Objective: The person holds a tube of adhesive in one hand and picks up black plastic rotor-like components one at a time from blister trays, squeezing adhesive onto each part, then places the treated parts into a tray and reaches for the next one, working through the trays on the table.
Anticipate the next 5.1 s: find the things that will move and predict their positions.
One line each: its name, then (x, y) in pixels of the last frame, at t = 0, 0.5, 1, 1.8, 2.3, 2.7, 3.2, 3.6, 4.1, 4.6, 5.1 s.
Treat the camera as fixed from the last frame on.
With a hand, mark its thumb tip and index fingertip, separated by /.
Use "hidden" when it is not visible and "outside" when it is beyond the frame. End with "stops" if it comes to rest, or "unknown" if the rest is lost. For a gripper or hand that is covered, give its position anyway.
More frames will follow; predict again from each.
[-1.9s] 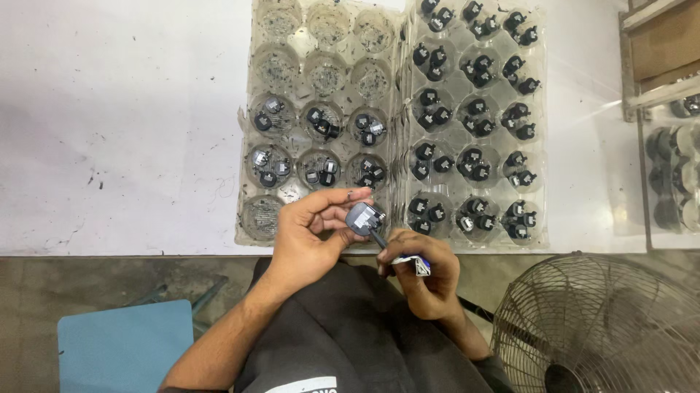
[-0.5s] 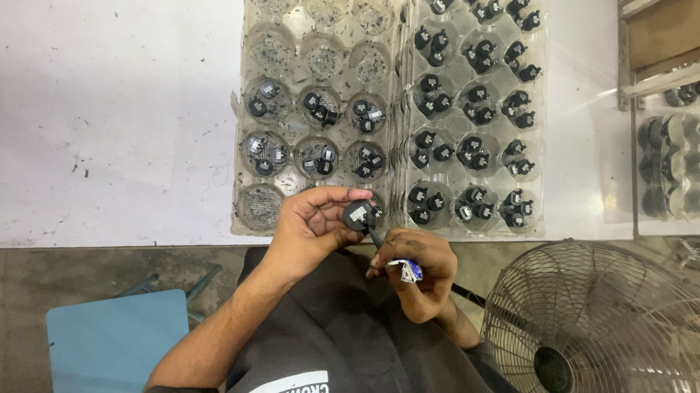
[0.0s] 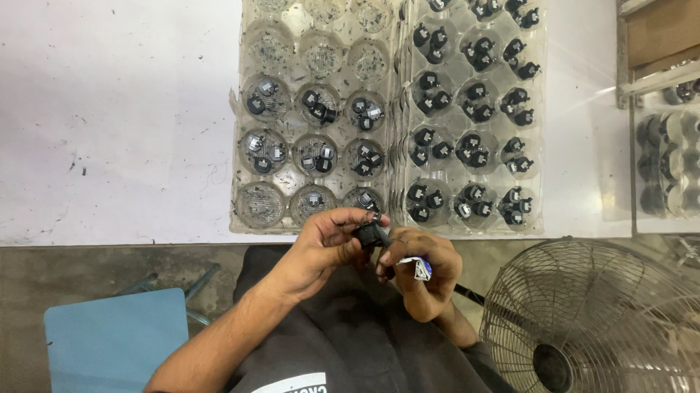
crumpled adhesive tube: (413, 265) (406, 265) (400, 258) (391, 235) (392, 224) (396, 232) (403, 260) (407, 272) (409, 270) (404, 275) (400, 265)
small round black plastic part: (370, 234) (366, 237) (357, 230) (272, 105) stops
small round black plastic part: (307, 164) (307, 164) (307, 164) (307, 164) (307, 154) (309, 157) (353, 211) (354, 226) (356, 234) stops
left hand: (359, 244)/(375, 219) (354, 243)/(373, 223) (339, 234)/(372, 224) (267, 113)/(271, 100) (309, 163)/(302, 150) (317, 166)/(313, 153) (353, 229)/(353, 190) (355, 243)/(357, 205) (357, 250)/(362, 210) stops
right hand: (404, 258)/(390, 259) (392, 257)/(381, 257) (388, 252)/(378, 255) (380, 236)/(375, 223) (382, 227)/(381, 211) (386, 230)/(374, 216) (396, 261)/(380, 259) (395, 266)/(386, 268) (396, 269)/(384, 271) (396, 274)/(381, 273) (390, 260)/(377, 263)

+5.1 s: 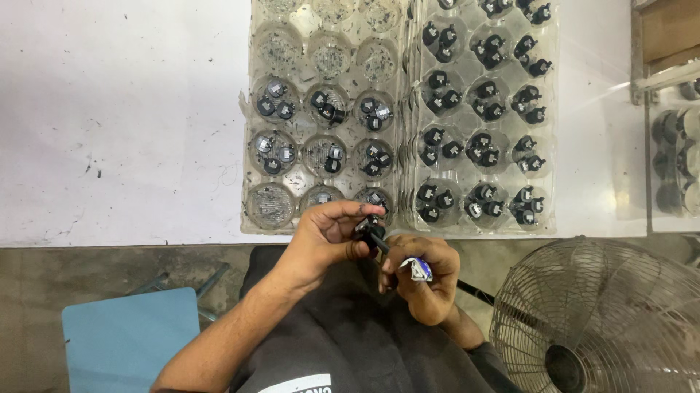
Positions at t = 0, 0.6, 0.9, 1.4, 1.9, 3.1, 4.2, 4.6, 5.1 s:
crumpled adhesive tube: (415, 266) (417, 250) (415, 244) (408, 240) (414, 184) (377, 199) (20, 293) outside outside
small round black plastic part: (370, 233) (371, 231) (370, 226) (359, 217) (300, 134) (315, 151) (315, 151) (315, 151) hidden
left hand: (368, 248)/(376, 211) (356, 241)/(376, 216) (355, 234)/(381, 215) (337, 213)/(378, 206) (311, 141)/(300, 120) (328, 211)/(321, 196) (6, 296)/(10, 287) outside outside
right hand: (405, 261)/(391, 264) (413, 248)/(394, 249) (405, 242)/(393, 244) (401, 238)/(386, 238) (406, 184)/(396, 179) (395, 193)/(366, 188) (119, 208)/(120, 197) outside outside

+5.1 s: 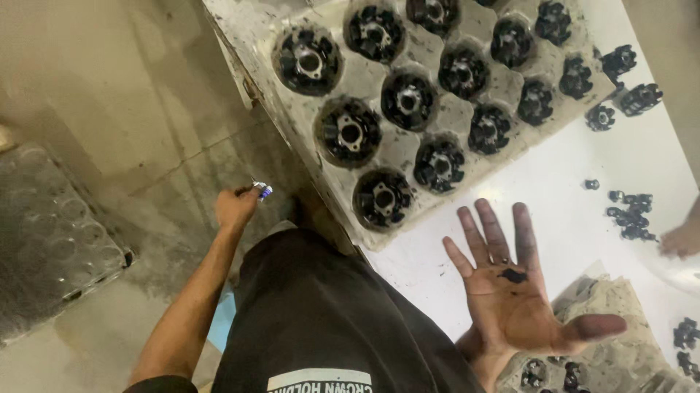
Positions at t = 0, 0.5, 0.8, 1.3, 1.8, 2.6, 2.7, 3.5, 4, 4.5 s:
crumpled adhesive tube: (261, 190) (220, 160) (153, 75) outside hidden hidden hidden hidden hidden hidden
full white and blue adhesive tube: hidden (278, 46) (278, 46) (278, 46) (278, 46) (278, 46) (278, 46) (278, 47) (264, 48) (189, 204)
left hand: (262, 180)/(251, 181) (218, 147)/(212, 152) (152, 58)/(149, 56) outside outside outside outside outside outside (158, 7)/outside
right hand: (627, 323)/(516, 208) (500, 264)/(453, 181) (364, 167)/(352, 150) (209, 41)/(219, 35) outside outside outside outside outside (146, 186)/(176, 186)

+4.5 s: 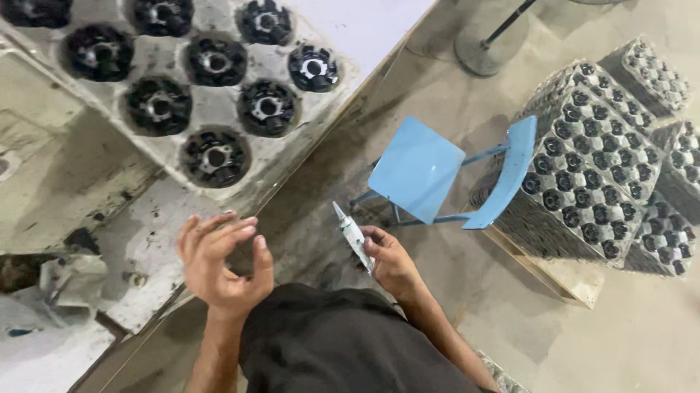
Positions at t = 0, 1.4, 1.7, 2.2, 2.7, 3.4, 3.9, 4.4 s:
full white and blue adhesive tube: (355, 239) (369, 21) outside outside outside outside outside outside
left hand: (256, 236)/(246, 234) (226, 112)/(221, 96) (279, 109)/(270, 98) outside outside outside outside outside
right hand: (365, 243)/(355, 232) outside outside outside outside outside outside outside

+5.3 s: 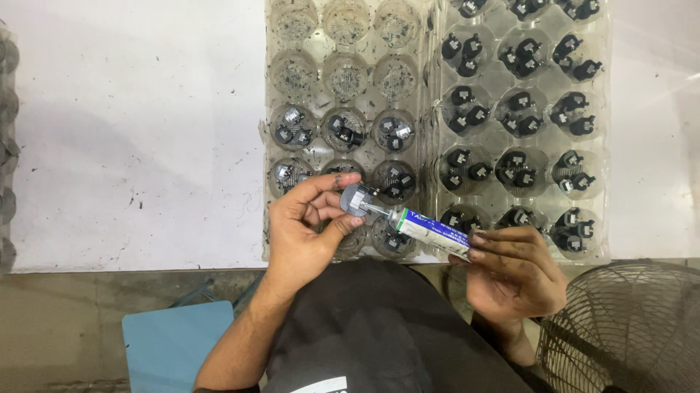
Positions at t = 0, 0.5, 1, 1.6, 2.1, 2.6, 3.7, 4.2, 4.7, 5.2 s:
full white and blue adhesive tube: (433, 234) (431, 234) (432, 233) (425, 231) (430, 230) (429, 231) (466, 254) (467, 260) (454, 269) (430, 284)
small round black plastic part: (357, 200) (356, 199) (353, 195) (358, 199) (364, 209) (360, 211) (340, 193) hidden hidden hidden
small round black plastic part: (355, 176) (355, 176) (355, 176) (355, 176) (355, 176) (355, 176) (355, 176) (355, 169) (363, 223) (354, 234)
left hand: (356, 215)/(350, 178) (358, 216)/(352, 177) (356, 212)/(349, 173) (358, 214)/(357, 179) (355, 222)/(365, 192) (350, 223)/(367, 195) (357, 197)/(337, 192) (362, 178)/(365, 169) (364, 243)/(345, 213) (355, 246)/(349, 215)
right hand: (452, 243)/(475, 249) (456, 244)/(473, 252) (461, 245)/(473, 250) (447, 244)/(467, 246) (449, 251)/(469, 247) (450, 245)/(468, 248) (473, 269)/(499, 276) (479, 279)/(500, 286) (470, 299)/(493, 292) (442, 305)/(471, 314)

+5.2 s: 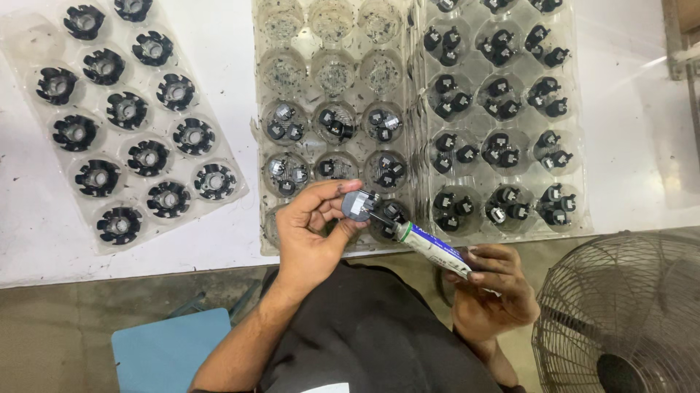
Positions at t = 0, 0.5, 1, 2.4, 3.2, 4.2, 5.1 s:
full white and blue adhesive tube: (433, 249) (428, 245) (428, 240) (426, 220) (468, 208) (452, 209) (414, 225)
small round black plastic part: (358, 205) (357, 200) (355, 190) (367, 182) (350, 159) stops
small round black plastic part: (341, 216) (341, 216) (341, 216) (341, 216) (341, 216) (339, 208) (344, 190)
left hand: (360, 216)/(353, 184) (360, 220)/(356, 184) (359, 215)/(353, 178) (354, 201)/(371, 183) (353, 170)/(340, 159) (339, 219)/(342, 197) (345, 199)/(341, 167)
right hand: (446, 268)/(474, 272) (445, 264)/(469, 268) (450, 260)/(467, 263) (438, 234)/(462, 240) (481, 224)/(507, 234) (472, 222)/(489, 217) (424, 239)/(448, 250)

